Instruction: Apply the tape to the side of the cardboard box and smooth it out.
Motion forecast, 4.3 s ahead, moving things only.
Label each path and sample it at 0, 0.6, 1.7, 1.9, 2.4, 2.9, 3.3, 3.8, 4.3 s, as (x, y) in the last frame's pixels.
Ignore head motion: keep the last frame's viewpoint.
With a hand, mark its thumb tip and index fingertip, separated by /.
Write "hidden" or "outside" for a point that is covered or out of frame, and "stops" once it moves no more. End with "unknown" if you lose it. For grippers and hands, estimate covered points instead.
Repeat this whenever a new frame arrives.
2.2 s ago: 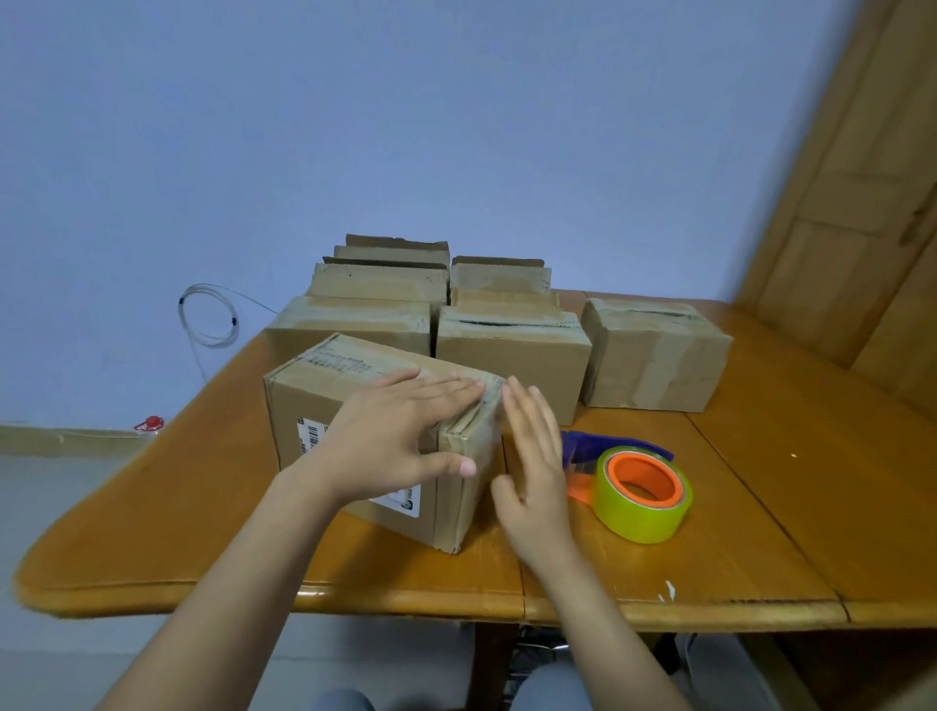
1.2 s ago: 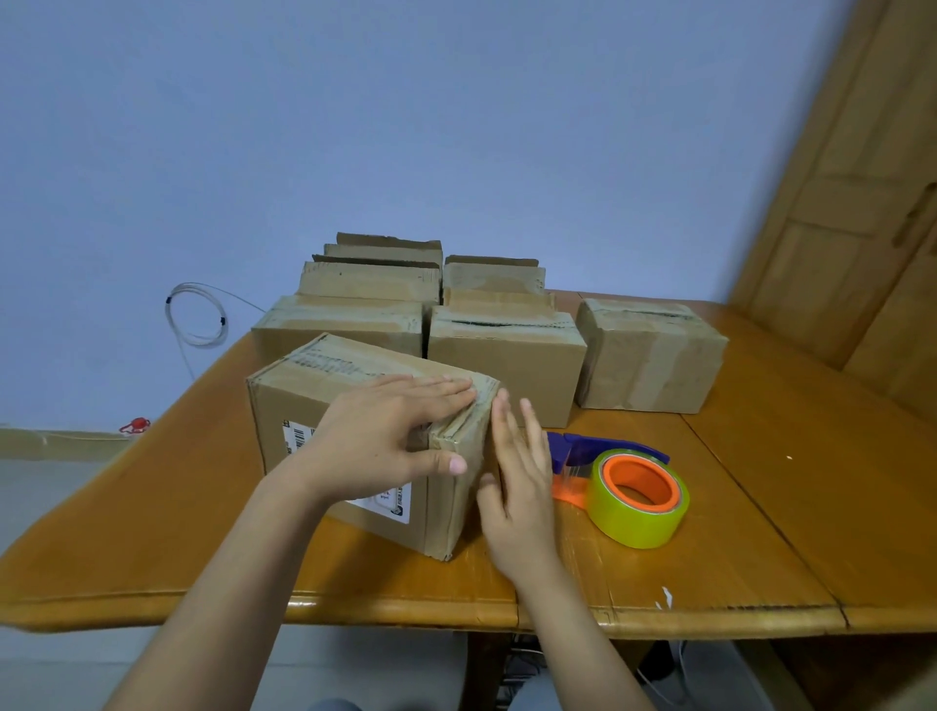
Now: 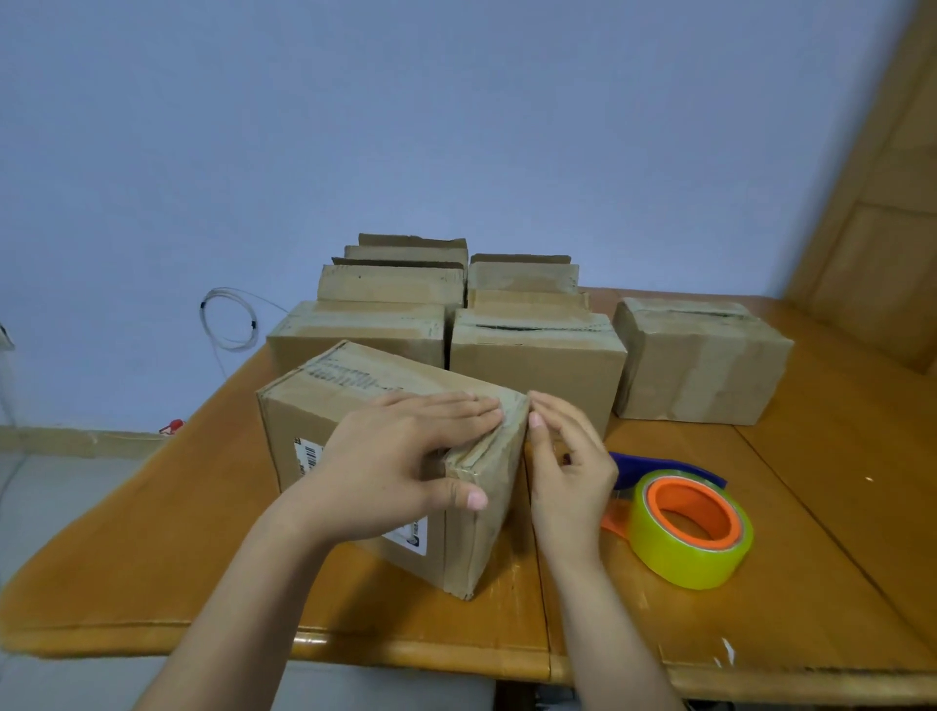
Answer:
cardboard box with white label: (395, 462) (388, 469) (374, 471) (374, 469) (375, 469) (378, 468) (378, 469) (381, 464) (389, 468)
left hand: (497, 494)/(507, 401) (503, 499)/(510, 398) (487, 496)/(510, 393) (486, 494)/(510, 393) (490, 500)/(511, 395) (493, 494)/(511, 396) (493, 495)/(511, 397) (486, 493)/(508, 393) (475, 501)/(510, 415)
right hand: (539, 418)/(529, 400) (548, 481)/(538, 435) (475, 505)/(490, 459) (479, 491)/(488, 464) (490, 491)/(489, 471) (498, 481)/(494, 476) (503, 483)/(495, 477) (479, 462)/(517, 351) (506, 418)/(496, 383)

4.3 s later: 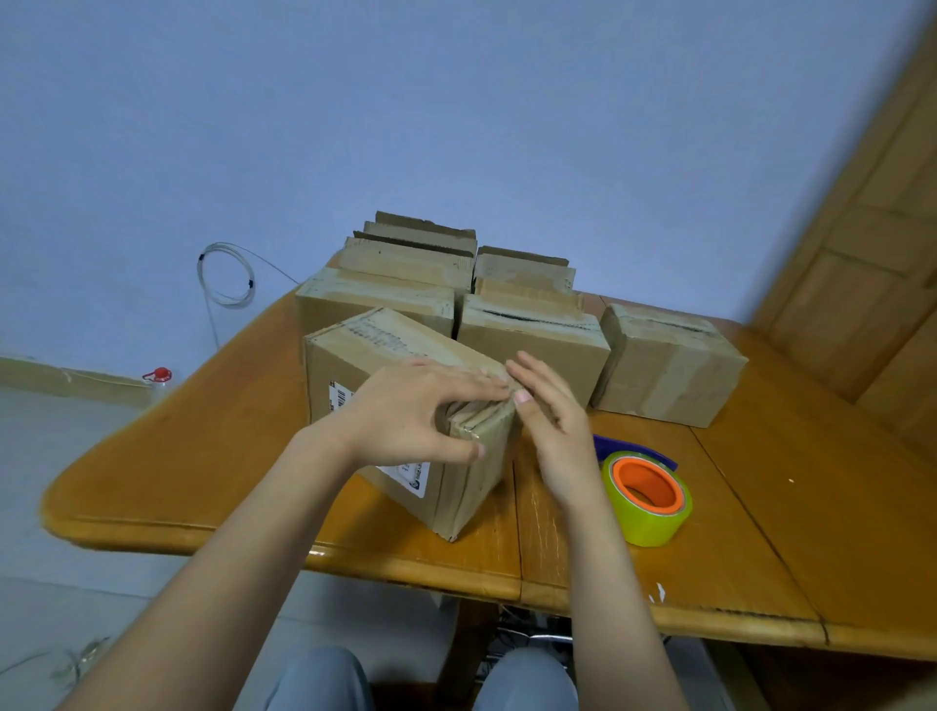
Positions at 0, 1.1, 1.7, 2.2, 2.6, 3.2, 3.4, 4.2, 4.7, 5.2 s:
cardboard box with white label: (413, 416) (460, 445) (461, 441) (462, 436) (465, 445) (473, 441) (474, 442) (523, 451) (516, 443) (516, 443)
blue and orange tape dispenser with tape roll: (640, 490) (640, 490) (640, 490) (640, 490) (640, 490) (640, 490) (640, 490) (670, 354) (621, 311) (619, 305)
left hand: (487, 444)/(515, 386) (449, 465)/(486, 434) (457, 464)/(485, 439) (475, 366)/(478, 325) (501, 409)/(501, 364) (501, 414)/(505, 370) (500, 414)/(506, 370) (559, 408)/(561, 374) (541, 268)/(524, 218) (567, 265)/(551, 255)
right hand: (513, 387)/(504, 359) (493, 460)/(514, 410) (522, 506)/(537, 445) (513, 387)/(502, 351) (487, 411)/(472, 375) (616, 377)/(611, 333) (658, 461)/(628, 388) (711, 348)/(685, 308) (649, 299)/(623, 255) (644, 291)/(620, 246)

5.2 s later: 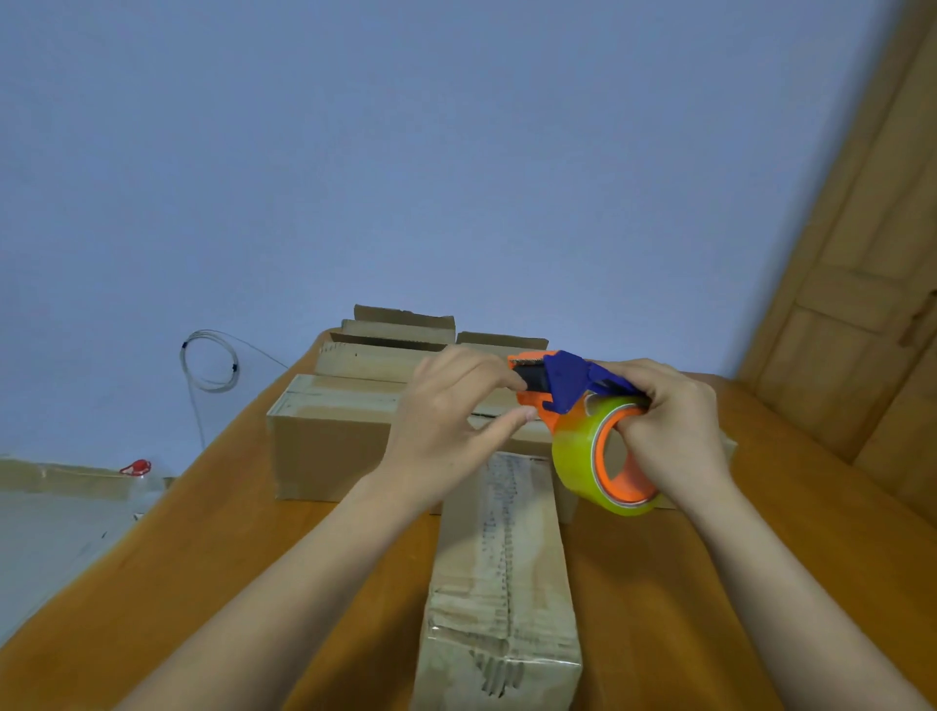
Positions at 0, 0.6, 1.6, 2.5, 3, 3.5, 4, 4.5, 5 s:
cardboard box with white label: (498, 589) (498, 589) (498, 589) (498, 589) (498, 589) (498, 589) (498, 589) (469, 596) (334, 599)
blue and orange tape dispenser with tape roll: (593, 432) (597, 401) (650, 443) (630, 460) (630, 469) (618, 490) (603, 506) (588, 518) (508, 566)
left hand: (533, 404)/(518, 390) (510, 365)/(496, 367) (450, 412)/(450, 413) (447, 436)/(443, 437) (448, 441)/(443, 445) (450, 447)/(441, 458) (445, 504)/(453, 500) (515, 452)/(505, 431) (417, 536)/(468, 466)
right hand: (618, 408)/(589, 365) (632, 395)/(586, 330) (670, 447)/(634, 387) (634, 464)/(606, 406) (638, 478)/(607, 418) (630, 497)/(606, 434) (627, 519)/(600, 449) (617, 538)/(596, 465) (505, 597)/(531, 507)

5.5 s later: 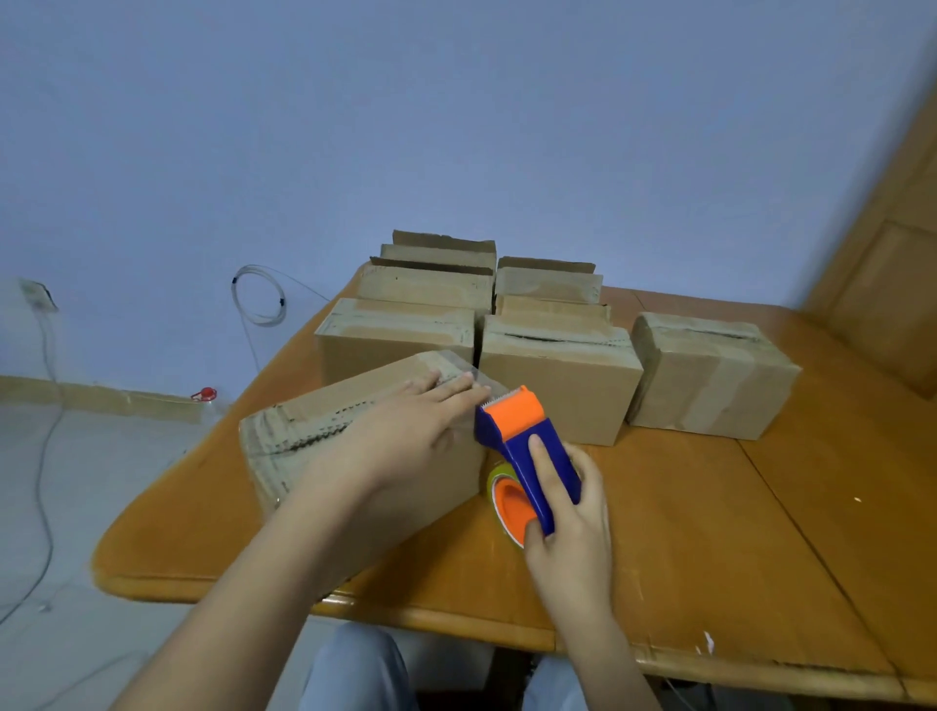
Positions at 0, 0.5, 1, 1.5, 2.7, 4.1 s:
cardboard box with white label: (366, 472) (364, 466) (361, 467) (364, 466) (360, 430) (365, 428)
blue and orange tape dispenser with tape roll: (524, 469) (524, 486) (525, 495) (548, 483) (652, 496) (648, 492)
left hand: (455, 424)/(491, 371) (459, 422)/(494, 377) (458, 424)/(491, 380) (458, 421)/(493, 381) (426, 437)/(478, 394) (457, 389)/(465, 357)
right hand: (523, 520)/(548, 432) (527, 522)/(549, 435) (524, 523)/(545, 441) (568, 497)/(533, 414) (667, 489)/(638, 472) (462, 482)/(469, 396)

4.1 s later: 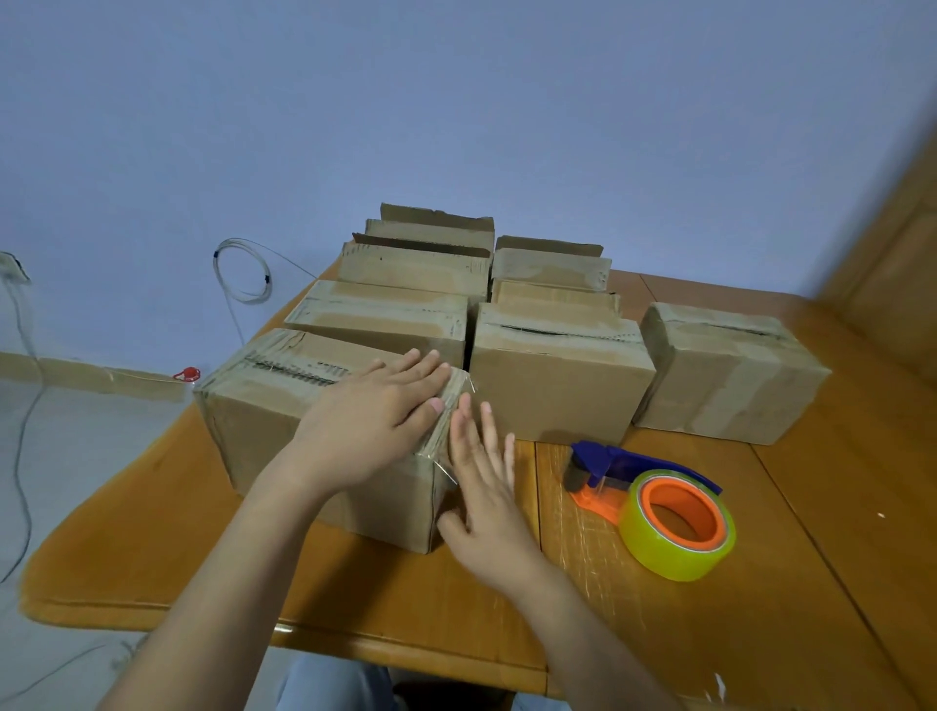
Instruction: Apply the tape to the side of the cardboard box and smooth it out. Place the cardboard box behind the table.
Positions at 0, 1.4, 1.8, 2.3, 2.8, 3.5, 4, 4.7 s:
cardboard box with white label: (334, 437) (336, 438) (333, 437) (334, 439) (332, 441) (331, 442) (328, 438) (426, 481)
left hand: (441, 398)/(454, 354) (439, 387)/(453, 348) (440, 386)/(452, 350) (437, 385)/(449, 349) (438, 388)/(451, 352) (440, 390)/(451, 352) (438, 381)/(446, 346) (462, 485)/(474, 373)
right hand: (447, 495)/(456, 402) (475, 393)/(465, 389) (479, 443)/(466, 390) (492, 459)/(477, 417) (436, 474)/(435, 468) (424, 463)/(493, 345) (461, 423)/(507, 343) (500, 499)/(530, 392)

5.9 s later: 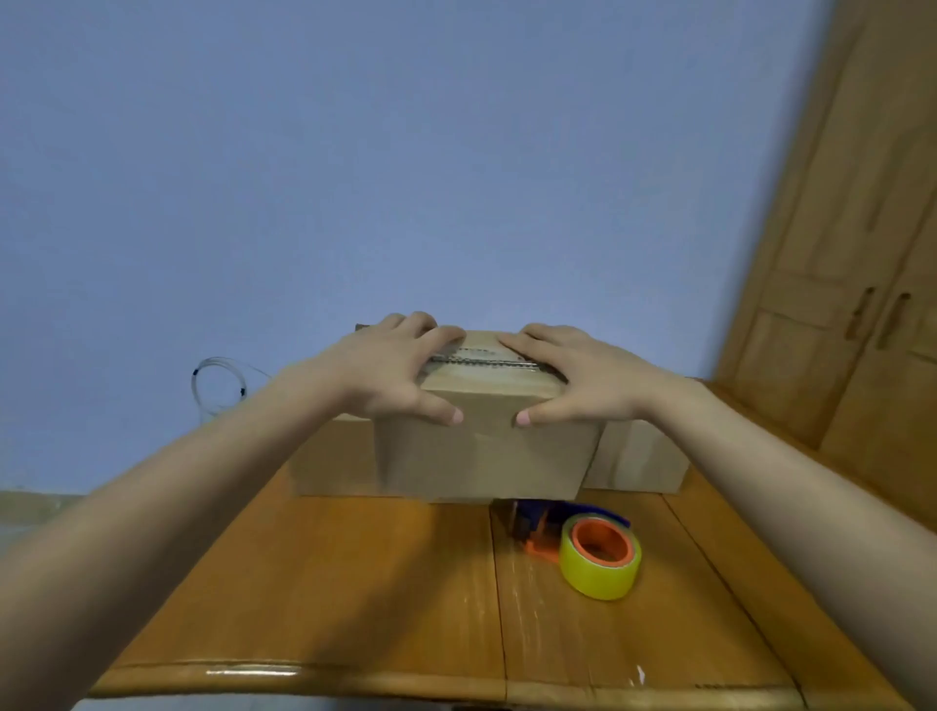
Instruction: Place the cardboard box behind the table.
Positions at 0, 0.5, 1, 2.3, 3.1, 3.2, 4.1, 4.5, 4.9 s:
cardboard box with white label: (489, 418) (627, 321) (656, 294) (604, 371) (602, 363) stops
cardboard box with yellow sticker: (495, 388) (495, 388) (495, 388) (495, 388) (495, 388) (500, 384) (495, 398) (498, 393) (516, 363)
left hand: (468, 416)/(465, 331) (602, 314)/(600, 244) (631, 300)/(628, 245) (597, 384)/(590, 354) (481, 368)/(477, 355) (482, 376)/(479, 369) (482, 411)/(487, 381) (492, 411)/(491, 379) (512, 370)/(511, 326)
right hand: (511, 413)/(496, 327) (643, 321)/(625, 250) (663, 306)/(649, 246) (612, 386)/(604, 365) (535, 365)/(528, 360) (522, 377)/(511, 368) (486, 400)/(496, 381) (495, 412)/(494, 384) (518, 368)/(518, 329)

